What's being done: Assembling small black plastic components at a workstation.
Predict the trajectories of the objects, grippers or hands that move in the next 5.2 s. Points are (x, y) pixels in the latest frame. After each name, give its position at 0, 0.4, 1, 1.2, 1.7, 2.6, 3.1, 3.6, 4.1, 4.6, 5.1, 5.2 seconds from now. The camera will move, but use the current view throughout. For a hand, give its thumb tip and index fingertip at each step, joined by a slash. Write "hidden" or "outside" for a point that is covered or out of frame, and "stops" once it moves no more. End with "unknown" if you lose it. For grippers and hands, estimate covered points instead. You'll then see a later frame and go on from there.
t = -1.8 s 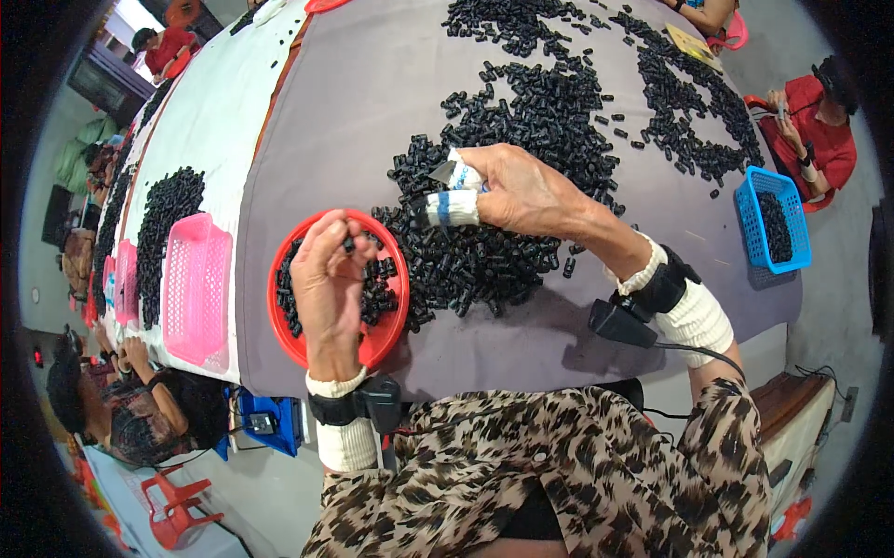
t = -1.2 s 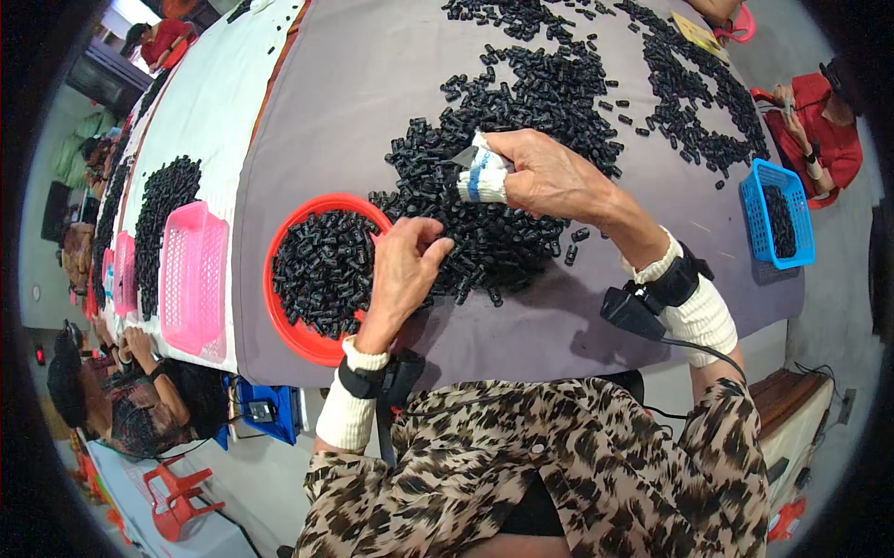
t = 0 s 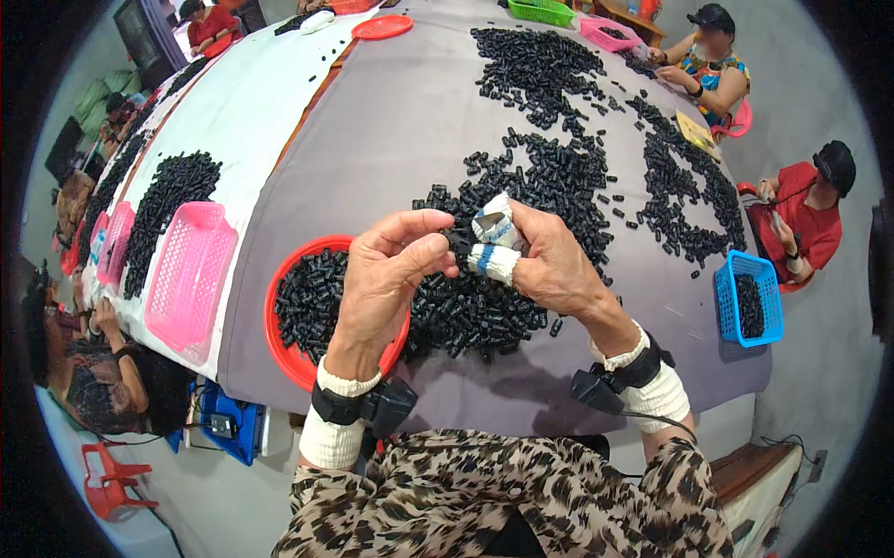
small blade with white wrapped handle: (493, 223) (479, 224) (478, 241) (479, 245) (479, 251) (480, 250) (476, 253) (472, 260) (478, 260) (488, 250) (484, 252) (481, 257)
small black plastic component: (455, 241) (436, 244) (458, 258) (460, 263) (464, 268) (460, 268) (460, 271) (459, 275) (464, 274) stops
left hand: (441, 243)/(449, 220) (417, 233)/(434, 210) (436, 238)/(457, 220) (441, 240)/(460, 224) (452, 245)/(465, 230) (443, 244)/(459, 229) (443, 249)/(458, 235) (448, 250)/(459, 237) (451, 249)/(463, 236) (446, 244)/(464, 231) stops
right hand: (476, 256)/(481, 242) (454, 260)/(468, 241) (461, 277)/(486, 252) (461, 279)/(487, 255) (470, 282)/(483, 262) (455, 298)/(479, 264) (455, 295)/(484, 267) (456, 294)/(476, 270) (469, 288)/(475, 267) (467, 290)/(486, 266) stops

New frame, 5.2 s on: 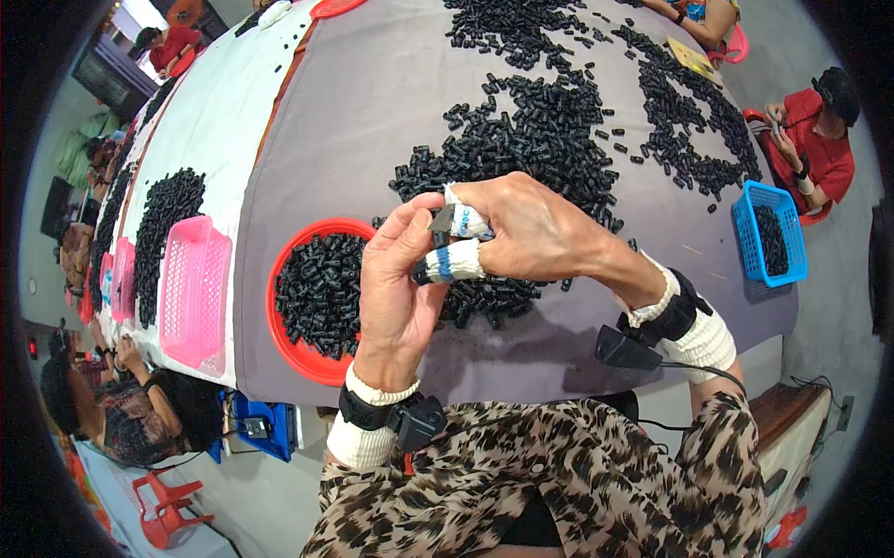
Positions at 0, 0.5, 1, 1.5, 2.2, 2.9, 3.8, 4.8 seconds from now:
small blade with white wrapped handle: (460, 220) (469, 205) (473, 200) (459, 216) (461, 216) (470, 211) (495, 170) (535, 194)
left hand: (413, 219)/(431, 195) (432, 222)/(442, 194) (420, 214)/(435, 197) (417, 220)/(432, 201) (424, 222)/(435, 202) (422, 216)/(437, 200) (324, 251)/(320, 240) (501, 243)/(496, 232)
right hand: (445, 267)/(464, 225) (453, 253)/(460, 220) (453, 250)/(472, 220) (443, 268)/(471, 233) (450, 259)/(469, 230) (451, 261)/(467, 233) (514, 201)/(506, 201) (543, 213)/(532, 218)

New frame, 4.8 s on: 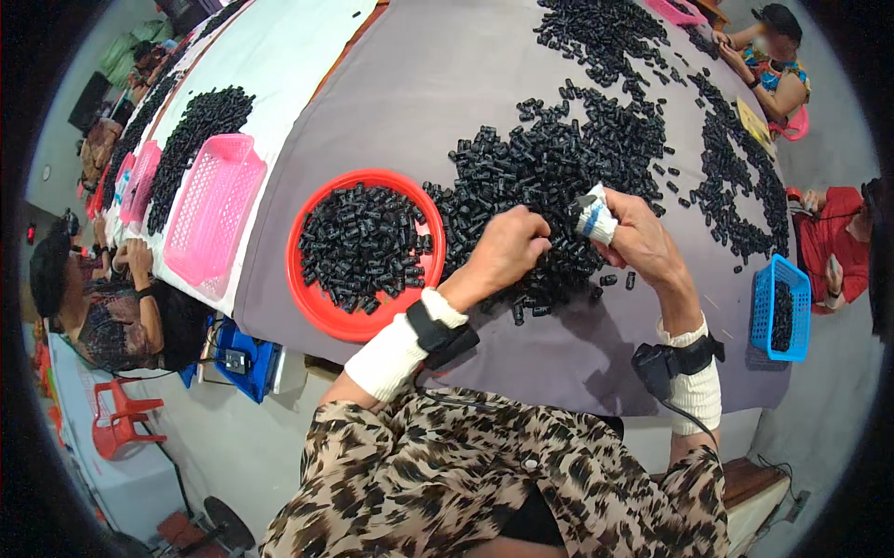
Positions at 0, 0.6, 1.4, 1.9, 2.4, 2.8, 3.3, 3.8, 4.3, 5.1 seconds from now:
small blade with white wrapped handle: (592, 204) (562, 192) (556, 197) (542, 200) (545, 197) (544, 198) (546, 200) (541, 182) (546, 181) (543, 189)
small black plastic component: hidden (530, 197) (519, 204) (522, 214) (522, 212) (523, 215) (526, 216) (516, 200) (519, 204) (519, 207)
left hand: (541, 241)/(538, 229) (518, 181)/(525, 172) (499, 195)/(510, 162) (504, 198)/(516, 167) (507, 193)/(516, 165) (505, 196)/(517, 168) (507, 199)/(523, 169) (494, 185)/(514, 158) (509, 189)/(522, 167) (502, 183)/(525, 163)
right hand: (595, 224)/(583, 225) (542, 216)/(550, 204) (519, 237)/(536, 201) (516, 244)/(541, 204) (516, 246)/(546, 213) (519, 247)/(544, 218) (527, 239)/(547, 222) (514, 234)/(545, 208) (522, 224)/(548, 199) (524, 232)/(542, 210)

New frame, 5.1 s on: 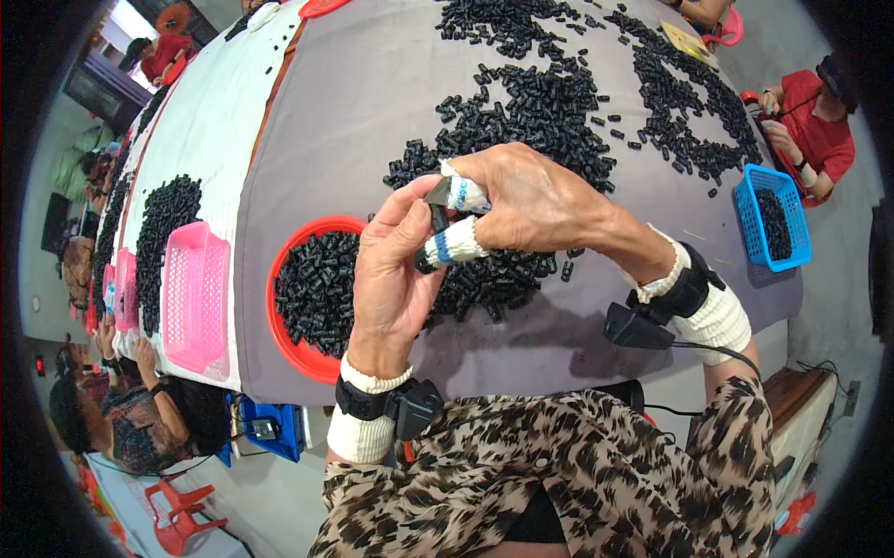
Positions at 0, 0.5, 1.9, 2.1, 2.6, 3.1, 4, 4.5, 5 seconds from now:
small blade with white wrapped handle: (458, 193) (455, 200) (460, 203) (461, 202) (468, 192) (469, 187) (464, 202) (464, 202) (464, 211)

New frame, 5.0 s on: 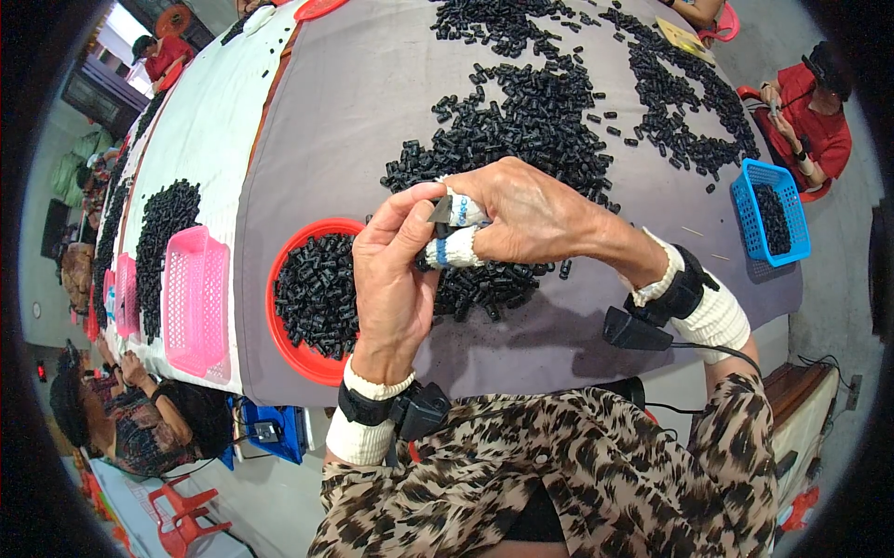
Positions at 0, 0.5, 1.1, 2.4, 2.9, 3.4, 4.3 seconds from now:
small blade with white wrapped handle: (458, 211) (458, 200) (459, 201) (459, 195) (459, 195) (450, 182) (511, 170)
small black plastic component: (441, 229) (436, 223) (435, 219) (439, 217) (441, 214) (433, 197) hidden
left hand: (418, 206)/(433, 184) (405, 211)/(427, 184) (407, 210)/(428, 183) (411, 201)/(432, 180) (425, 207)/(433, 181) (410, 201)/(424, 181) (398, 251)/(396, 241)
right hand: (452, 248)/(456, 225) (450, 252)/(465, 220) (448, 246)/(464, 219) (452, 241)/(458, 218) (448, 235)/(457, 213) (431, 228)/(439, 207) (504, 198)/(514, 200)

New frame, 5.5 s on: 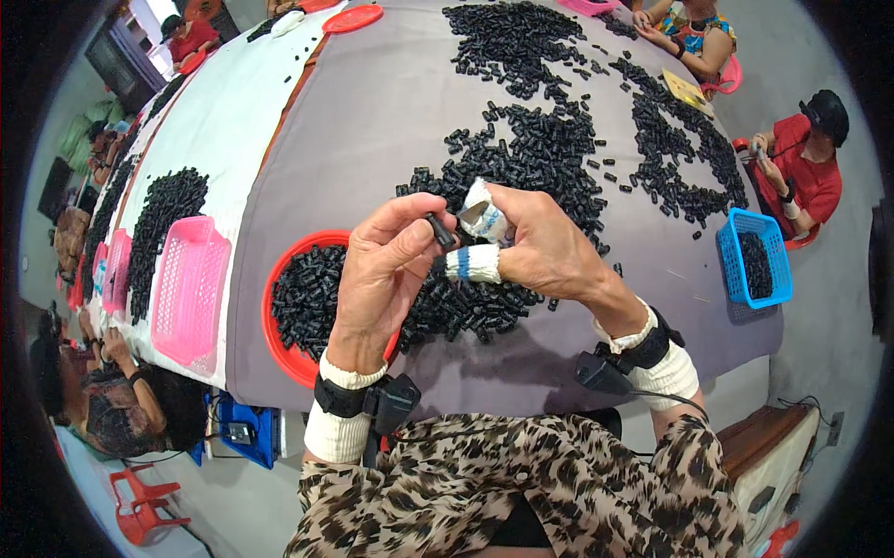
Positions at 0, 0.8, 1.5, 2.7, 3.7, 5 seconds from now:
small blade with white wrapped handle: (481, 218) (476, 214) (473, 211) (462, 219) (464, 213) (459, 226)

